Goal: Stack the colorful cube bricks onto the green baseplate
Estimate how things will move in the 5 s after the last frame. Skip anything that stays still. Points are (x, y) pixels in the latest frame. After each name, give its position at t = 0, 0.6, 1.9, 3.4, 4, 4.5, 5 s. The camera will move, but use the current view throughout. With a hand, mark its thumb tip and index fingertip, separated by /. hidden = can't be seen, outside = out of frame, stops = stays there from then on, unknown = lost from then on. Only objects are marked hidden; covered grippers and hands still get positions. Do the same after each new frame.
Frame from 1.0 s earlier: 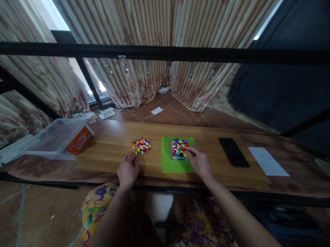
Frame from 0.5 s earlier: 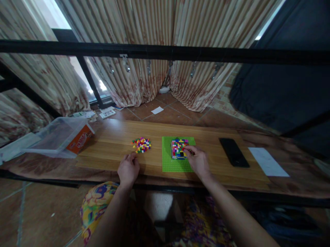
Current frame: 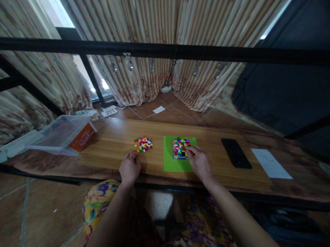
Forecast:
small white cube brick: hidden hidden hidden (165, 158) (183, 150) stops
right hand: (188, 150)/(183, 151) (188, 151)/(183, 150) (141, 154)/(138, 155) (168, 159)/(164, 158) (185, 150)/(182, 150) stops

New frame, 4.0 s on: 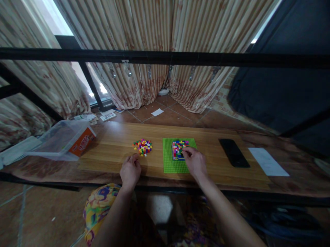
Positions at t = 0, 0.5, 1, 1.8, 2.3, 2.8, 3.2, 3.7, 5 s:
right hand: (184, 151)/(181, 152) (185, 151)/(182, 151) (184, 150)/(182, 151) (183, 150)/(181, 154) (182, 156)/(179, 152) (183, 157)/(178, 152) (188, 158)/(184, 148) (157, 171)/(152, 169) (150, 157)/(148, 158)

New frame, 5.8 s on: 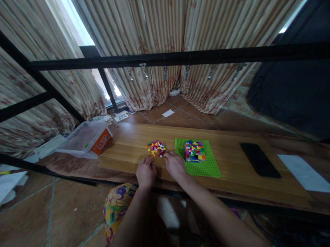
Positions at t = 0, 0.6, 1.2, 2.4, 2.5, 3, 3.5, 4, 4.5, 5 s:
small yellow-green cube brick: hidden hidden (208, 157) (208, 168) (210, 172) (211, 158) (200, 152) (200, 152) hidden hidden
left hand: (152, 163)/(153, 158) (152, 162)/(154, 159) (152, 162)/(152, 157) (207, 173)/(205, 171) (211, 176)/(208, 174) (205, 183)/(200, 182) (178, 186)/(176, 185) (162, 171)/(161, 171) (156, 159)/(158, 157) (155, 158)/(156, 153)
right hand: (167, 158)/(164, 159) (157, 152)/(155, 153) (210, 158)/(207, 158) (211, 169)/(206, 168) (213, 173)/(209, 172) (213, 161)/(210, 161) (201, 151)/(201, 152) (200, 151)/(200, 154) (185, 158)/(180, 158) (163, 154)/(159, 155)

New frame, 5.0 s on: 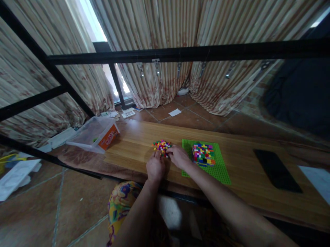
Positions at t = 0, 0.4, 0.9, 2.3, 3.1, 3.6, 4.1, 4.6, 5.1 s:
left hand: (161, 157)/(162, 152) (164, 157)/(166, 153) (166, 156)/(166, 153) (166, 156)/(166, 155) (166, 156)/(167, 156) (166, 156)/(167, 155) (166, 156)/(167, 156) (169, 158)/(171, 158) (174, 159)/(176, 160)
right hand: (169, 153)/(165, 154) (170, 153)/(167, 153) (213, 163)/(208, 161) (210, 158)/(206, 158) (209, 155)/(206, 159) (208, 155)/(206, 158) (207, 154)/(205, 156) (175, 158)/(173, 154) (177, 157)/(175, 158)

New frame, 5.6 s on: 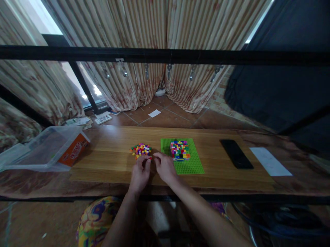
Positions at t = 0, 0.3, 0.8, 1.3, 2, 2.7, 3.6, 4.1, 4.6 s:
small red cube brick: (151, 157) (159, 162) (183, 155) (183, 152) hidden hidden hidden hidden hidden
left hand: (150, 160)/(151, 159) (159, 163)/(159, 164) (168, 168)/(167, 170) (168, 169)/(166, 170) (167, 169)/(167, 171) (134, 162)/(136, 160) (136, 161)/(137, 159) stops
right hand: (155, 159)/(150, 157) (161, 162)/(157, 161) (184, 157)/(181, 157) (185, 152)/(183, 153) (186, 155)/(180, 155) (164, 168)/(159, 168) (154, 153)/(148, 152) (192, 155)/(189, 153) (189, 151)/(185, 150)

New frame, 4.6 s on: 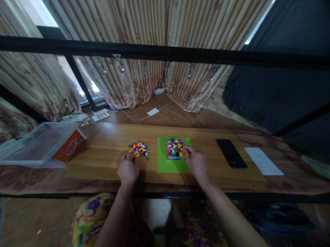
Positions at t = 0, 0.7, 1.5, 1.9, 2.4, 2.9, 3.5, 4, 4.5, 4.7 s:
small red-orange cube brick: hidden hidden hidden hidden hidden hidden hidden hidden (160, 163) (184, 154)
left hand: (134, 159)/(135, 157) (134, 159)/(135, 157) (135, 158)/(136, 157) (136, 160)/(138, 158) (134, 161)/(136, 158) (132, 160)/(133, 159) (135, 161)/(137, 156) (137, 166)/(140, 160) (137, 166)/(140, 164) (137, 165)/(139, 163)
right hand: (185, 149)/(182, 148) (185, 148)/(184, 147) (181, 147)/(183, 146) (183, 152)/(182, 152) (154, 167)/(150, 167) (137, 157)/(134, 155) (140, 157)/(137, 157) (138, 161)/(139, 161) (161, 163)/(160, 164) (187, 156)/(184, 153)

